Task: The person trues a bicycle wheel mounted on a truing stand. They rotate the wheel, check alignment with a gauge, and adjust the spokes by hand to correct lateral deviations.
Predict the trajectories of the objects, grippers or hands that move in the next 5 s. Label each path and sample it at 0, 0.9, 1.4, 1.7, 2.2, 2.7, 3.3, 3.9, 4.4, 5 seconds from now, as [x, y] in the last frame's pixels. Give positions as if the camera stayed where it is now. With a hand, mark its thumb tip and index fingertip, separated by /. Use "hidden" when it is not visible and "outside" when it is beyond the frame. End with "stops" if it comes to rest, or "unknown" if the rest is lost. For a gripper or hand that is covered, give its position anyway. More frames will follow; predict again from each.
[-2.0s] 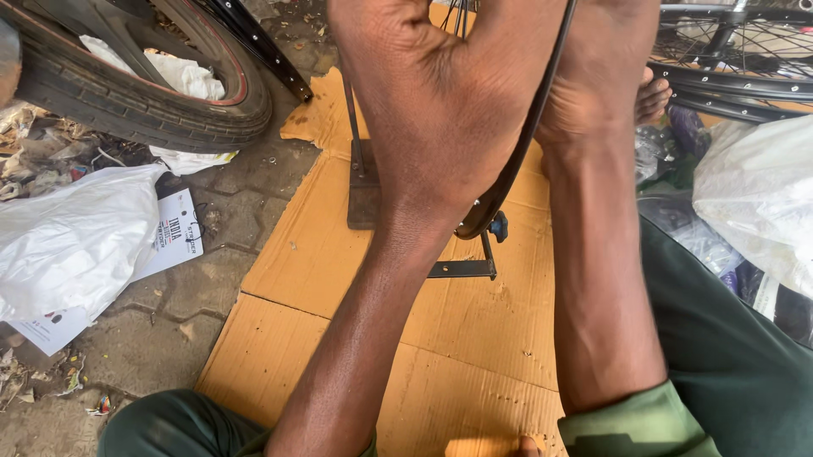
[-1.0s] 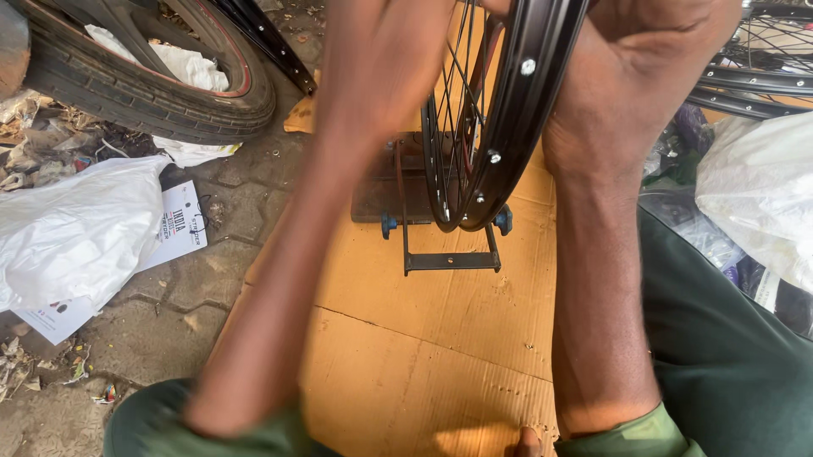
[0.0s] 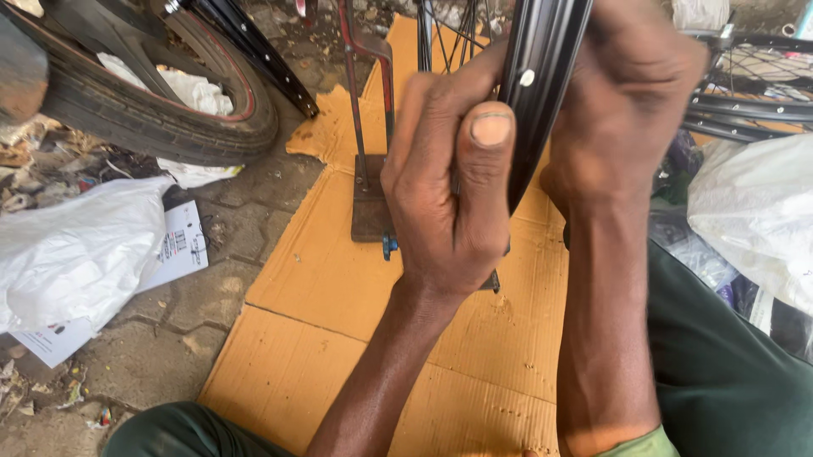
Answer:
black spoked bicycle wheel: [514, 83] [488, 101] [501, 125] [505, 129] [509, 138] [495, 132] [489, 141] [452, 154] stops
round silver spoke wrench: hidden hidden hidden hidden hidden hidden hidden [579, 183] [586, 224] [581, 227]
left hand: [498, 122]/[499, 82] [535, 70]/[495, 38] [467, 13]/[493, 37] [488, 28]/[505, 50] [488, 26]/[496, 72] [462, 25]/[480, 69] [461, 37]/[480, 81] [391, 210]/[425, 219] [465, 260]/[430, 240] [470, 245]/[431, 253]
right hand: [550, 34]/[573, 51] [527, 36]/[533, 51] [515, 78]/[541, 66] [541, 66]/[570, 35] [541, 76]/[547, 67] [515, 47]/[537, 46] [541, 62]/[582, 91] [562, 179]/[573, 197] [578, 217]/[571, 232] [578, 222]/[558, 236]

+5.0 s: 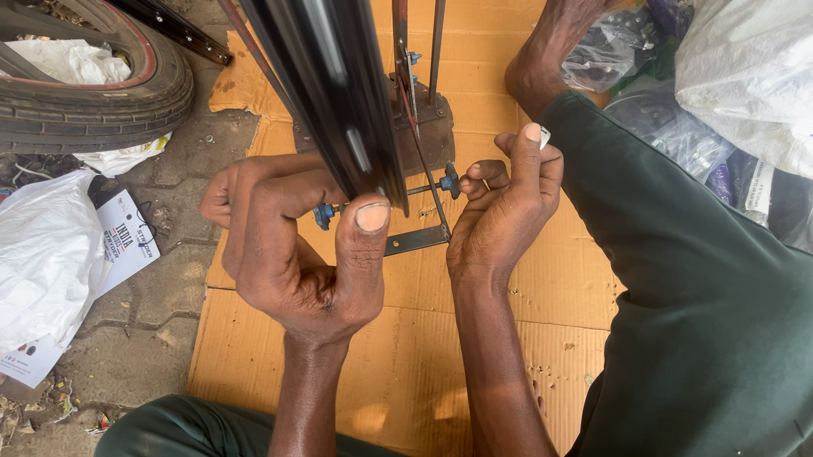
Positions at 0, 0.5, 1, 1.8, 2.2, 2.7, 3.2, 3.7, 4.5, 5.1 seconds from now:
black spoked bicycle wheel: [340, 89] [347, 90] [363, 117] [375, 94] [373, 102] [353, 96] [343, 73] [341, 74] [341, 78] [343, 82]
round silver spoke wrench: [542, 137] [536, 133] [547, 120] [541, 119] [513, 132] [515, 129] [500, 128] [501, 129] [503, 134] [501, 138]
left hand: [381, 198]/[346, 212] [341, 224]/[348, 203] [275, 204]/[350, 191] [368, 193]/[370, 192] [358, 189]/[356, 197] [343, 194]/[340, 205] [363, 203]/[346, 208] [388, 196]/[356, 201] [388, 206]/[359, 204] [339, 169]/[282, 131]
right hand: [537, 132]/[520, 151] [530, 130]/[515, 149] [543, 113]/[528, 133] [532, 107]/[518, 135] [506, 120]/[490, 137] [511, 126]/[493, 145] [504, 127]/[483, 149] [504, 128]/[482, 149] [501, 131]/[482, 152] [494, 134]/[477, 153]

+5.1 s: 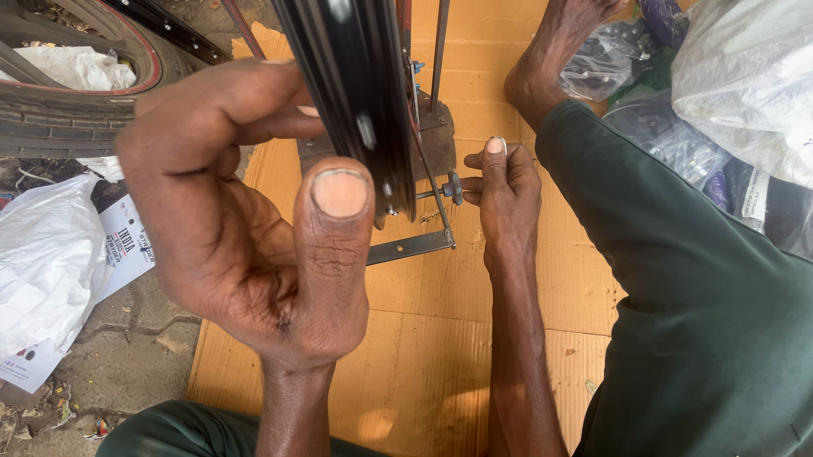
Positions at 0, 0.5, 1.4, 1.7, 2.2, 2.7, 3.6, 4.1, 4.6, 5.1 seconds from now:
black spoked bicycle wheel: [356, 89] [357, 88] [349, 86] [352, 83] [347, 85] [343, 97] [332, 98] [326, 96] [323, 84] [350, 84]
round silver spoke wrench: [502, 145] [500, 146] [498, 148] [497, 149] [496, 149] [496, 149] [495, 153] [494, 151] [477, 141] [447, 147]
left hand: [351, 173]/[296, 135] [368, 175]/[321, 161] [389, 202]/[368, 205] [347, 154]/[328, 168] [397, 229]/[362, 210] [399, 234]/[381, 224] [396, 231]/[379, 217] [393, 231]/[379, 214] [390, 233]/[383, 216] [393, 232]/[390, 213]
right hand: [495, 141]/[479, 159] [493, 142]/[477, 159] [491, 142]/[475, 161] [490, 143]/[474, 161] [488, 143]/[475, 162] [488, 144]/[474, 163] [486, 148]/[475, 167] [483, 148]/[474, 168] [453, 161]/[468, 147] [430, 171]/[456, 123]

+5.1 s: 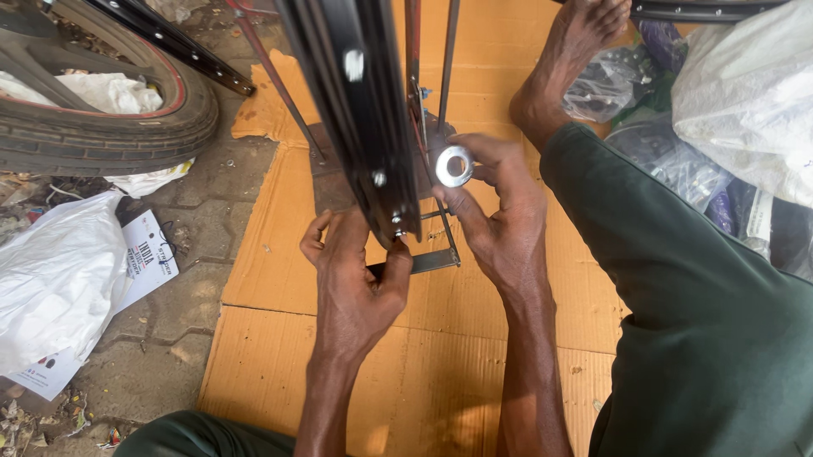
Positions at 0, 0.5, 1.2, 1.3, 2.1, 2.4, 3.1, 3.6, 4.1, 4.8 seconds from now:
black spoked bicycle wheel: [362, 108] [383, 45] [422, 68] [424, 61] [398, 59] [411, 97] [358, 117] [348, 118] stops
round silver spoke wrench: [453, 166] hidden hidden hidden hidden hidden [553, 95] [534, 152] [525, 154] [522, 155]
left hand: [401, 247]/[399, 229] [384, 115]/[359, 95] outside outside outside/[337, 4] outside/[340, 14] [307, 208]/[337, 188] [394, 206]/[359, 208] [395, 203]/[366, 210] [396, 206]/[363, 215]
right hand: [436, 189]/[462, 144] [406, 82]/[415, 15] outside outside outside outside/[471, 12] [539, 108]/[548, 118] [524, 151]/[522, 172] [516, 154]/[518, 178] [512, 154]/[512, 178]

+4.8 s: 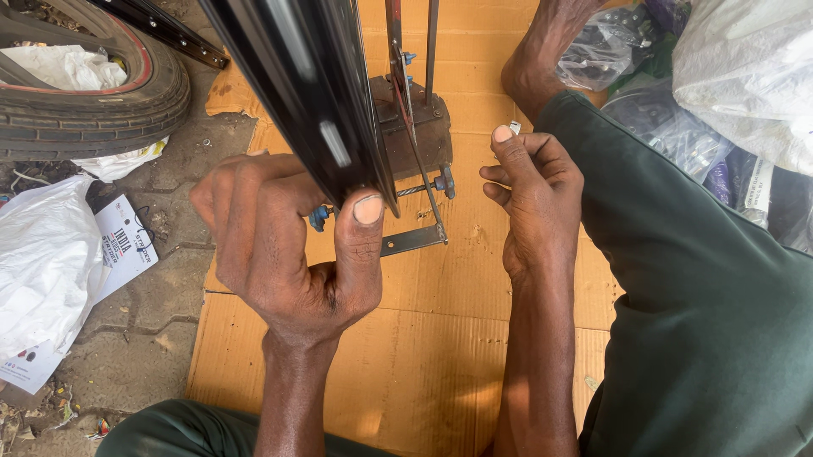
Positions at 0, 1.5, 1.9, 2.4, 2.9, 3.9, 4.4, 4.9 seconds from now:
black spoked bicycle wheel: [315, 95] [318, 86] [314, 85] [306, 88] [293, 82] [280, 93] [330, 62] [355, 13]
round silver spoke wrench: [513, 128] [512, 130] [509, 133] [506, 135] [503, 138] [501, 138] [465, 122] [426, 48]
left hand: [373, 188]/[340, 198] [383, 206]/[358, 213] [340, 205]/[319, 192] [382, 228]/[356, 211] [371, 214]/[364, 207] [375, 237]/[377, 217] [387, 226]/[388, 217] [377, 110]/[349, 87]
right hand: [503, 128]/[503, 153] [501, 131]/[501, 156] [499, 135]/[500, 156] [496, 136]/[496, 160] [493, 139]/[494, 162] [493, 142]/[492, 164] [443, 146]/[489, 97] [409, 82]/outside

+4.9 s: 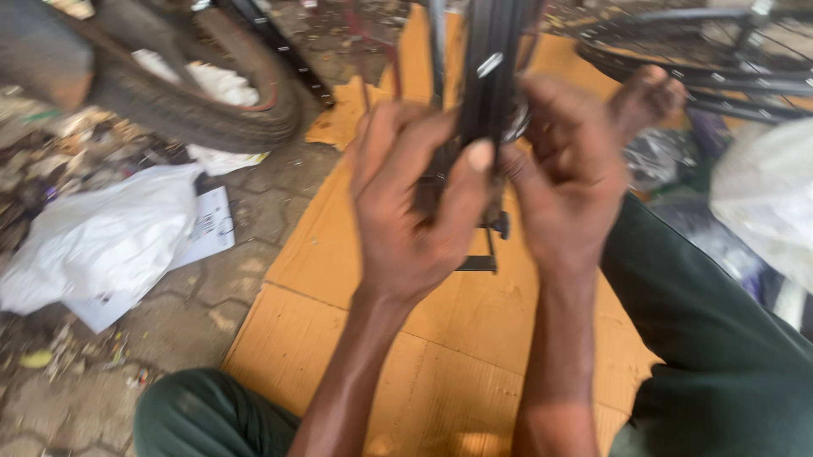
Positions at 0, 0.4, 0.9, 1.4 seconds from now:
black spoked bicycle wheel: [476, 89] [449, 76] [464, 81] [495, 2]
left hand: [479, 152]/[463, 133] outside outside outside
right hand: [497, 142]/[533, 84] [529, 17]/[536, 5] [571, 8]/[573, 1] outside

